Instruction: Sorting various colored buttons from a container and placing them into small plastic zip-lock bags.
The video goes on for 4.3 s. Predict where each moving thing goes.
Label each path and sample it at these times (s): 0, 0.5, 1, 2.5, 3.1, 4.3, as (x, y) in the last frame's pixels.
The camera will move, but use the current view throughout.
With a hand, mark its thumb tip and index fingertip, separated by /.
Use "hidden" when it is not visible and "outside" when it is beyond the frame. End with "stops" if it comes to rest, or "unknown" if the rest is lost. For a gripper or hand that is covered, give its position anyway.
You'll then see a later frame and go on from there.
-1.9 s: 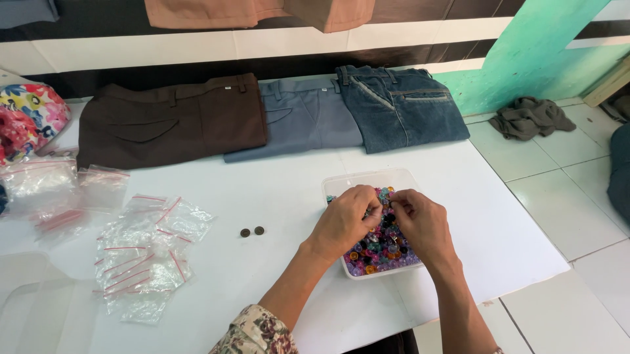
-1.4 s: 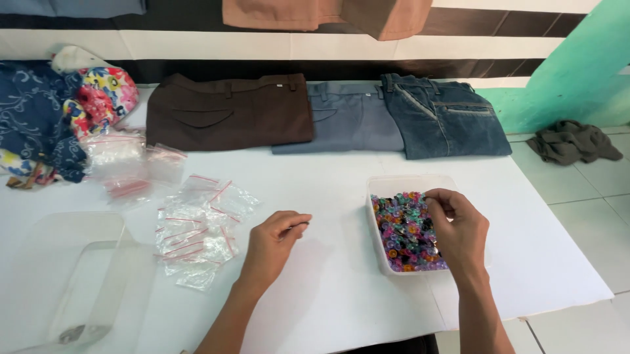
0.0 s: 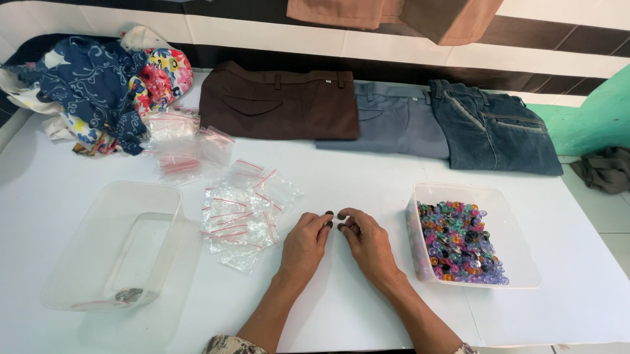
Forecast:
dark brown metal button: hidden hidden hidden (374, 233) (331, 234) hidden
dark brown metal button: hidden hidden hidden (445, 242) (345, 236) (344, 235)
left hand: (325, 227)/(330, 219) (327, 229)/(331, 220) (413, 225)/(424, 218) (368, 233)/(373, 230) (326, 236)/(327, 235) (338, 225)/(342, 220)
right hand: (346, 230)/(342, 214) (354, 235)/(350, 219) (454, 238)/(441, 230) (453, 236)/(455, 236) (351, 238)/(347, 234) (366, 268)/(358, 261)

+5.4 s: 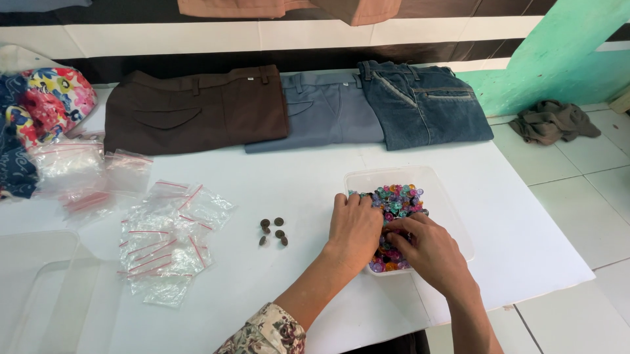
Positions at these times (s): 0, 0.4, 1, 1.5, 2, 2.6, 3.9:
dark brown metal button: hidden hidden hidden hidden (299, 254) (285, 255) (283, 254)
left hand: (369, 232)/(371, 231) (369, 228)/(372, 226) (368, 236)/(371, 228) (370, 226)/(371, 221) (259, 258)/(258, 255) (261, 259)/(257, 260) (263, 259)/(259, 252)
right hand: (395, 237)/(385, 231) (400, 234)/(392, 231) (401, 233)/(394, 229) (403, 228)/(396, 223) (304, 257)/(298, 243) (288, 261)/(288, 254) (286, 260)/(287, 251)

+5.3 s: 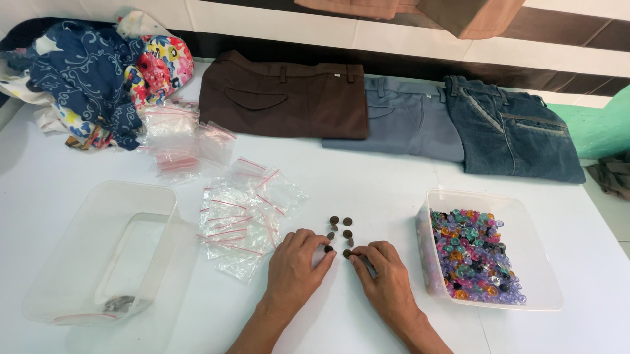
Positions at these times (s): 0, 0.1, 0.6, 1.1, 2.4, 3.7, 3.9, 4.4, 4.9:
left hand: (331, 254)/(325, 243) (331, 253)/(325, 244) (329, 249)/(326, 243) (441, 275)/(443, 268) (457, 240)/(464, 231) (489, 236)/(472, 233) (484, 237)/(474, 230) (474, 238)/(476, 235) (481, 237)/(486, 235)
right hand: (354, 259)/(353, 252) (355, 259)/(354, 252) (362, 273)/(359, 266) (475, 318)/(467, 302) (515, 259)/(487, 245) (478, 239)/(486, 234) (482, 238)/(481, 231) (483, 238)/(479, 234) (488, 228)/(490, 225)

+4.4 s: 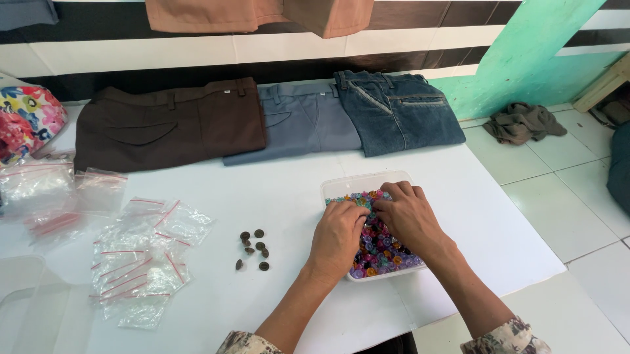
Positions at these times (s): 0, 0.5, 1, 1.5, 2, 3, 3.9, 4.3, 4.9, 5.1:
dark brown metal button: hidden hidden (254, 268) (244, 292) (241, 287) (232, 291) stops
dark brown metal button: hidden hidden (304, 255) (253, 288) (251, 288) (247, 282) stops
small clear zip-lock bag: (186, 223) (186, 223) (186, 223) (186, 223) (186, 223) (186, 223) (186, 223) (186, 221) (188, 222) (207, 229)
left hand: (364, 215)/(367, 212) (366, 214)/(371, 210) (255, 272)/(251, 272) (240, 293)/(239, 292) (238, 290)/(238, 289) (216, 277)/(219, 270) (122, 222)/(125, 210) (128, 223)/(133, 211) (185, 224)/(192, 220) (195, 226)/(194, 228)
right hand: (381, 212)/(379, 209) (379, 203)/(381, 200) (319, 258)/(319, 249) (267, 288)/(266, 279) (266, 288)/(265, 279) (271, 276)/(267, 267) (190, 252)/(187, 236) (205, 234)/(204, 234) (217, 246)/(209, 242) (230, 240)/(218, 232)

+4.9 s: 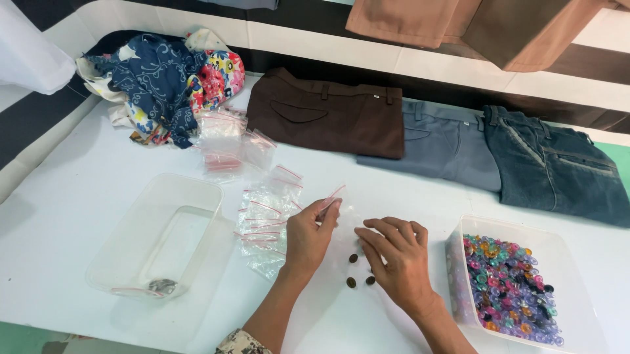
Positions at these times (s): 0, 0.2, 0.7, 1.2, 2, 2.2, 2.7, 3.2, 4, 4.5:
small clear zip-lock bag: (332, 205) (348, 217) (354, 228) (360, 240) (352, 245) (351, 235) (349, 229) (348, 231) (351, 238) (351, 238)
left hand: (337, 206)/(340, 205) (344, 211)/(344, 213) (349, 221)/(353, 223) (370, 252)/(368, 208) (366, 269)/(372, 232) (365, 256)/(363, 217) (364, 255)/(355, 210) (365, 256)/(357, 212) (371, 262)/(362, 217) (370, 263)/(362, 218)
right hand: (364, 238)/(359, 231) (376, 237)/(371, 225) (358, 247)/(367, 226) (370, 242)/(364, 241) (373, 253)/(360, 252) (381, 240)/(371, 234) (380, 235)/(380, 228) (369, 235)/(365, 231) (376, 234)/(371, 227) (374, 236)/(368, 229)

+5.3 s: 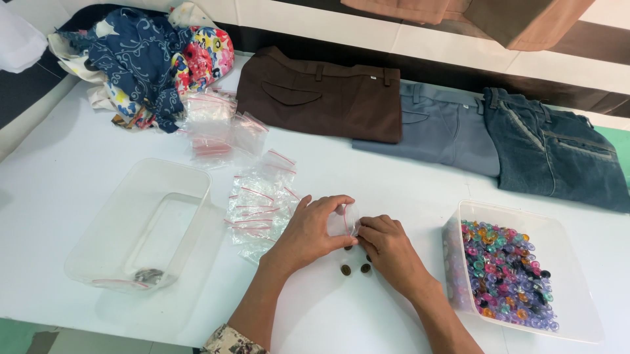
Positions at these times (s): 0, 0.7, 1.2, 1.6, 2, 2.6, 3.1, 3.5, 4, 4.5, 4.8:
dark brown metal button: (373, 237) (373, 237) (373, 237) (373, 237) (373, 237) (377, 237) (380, 226) (372, 230) (372, 229) hidden hidden
dark brown metal button: (376, 245) (376, 245) (376, 245) (376, 245) (376, 245) (384, 241) (392, 229) (383, 233) (384, 233) hidden hidden
right hand: (363, 238)/(363, 245) (374, 226)/(365, 216) (366, 229)/(359, 219) (368, 228)/(362, 217) (374, 223)/(368, 214) (371, 245)/(367, 230) (378, 230)/(370, 218) (368, 236)/(362, 223) (369, 235)/(363, 223) (372, 230)/(368, 221) (364, 273)/(363, 263)

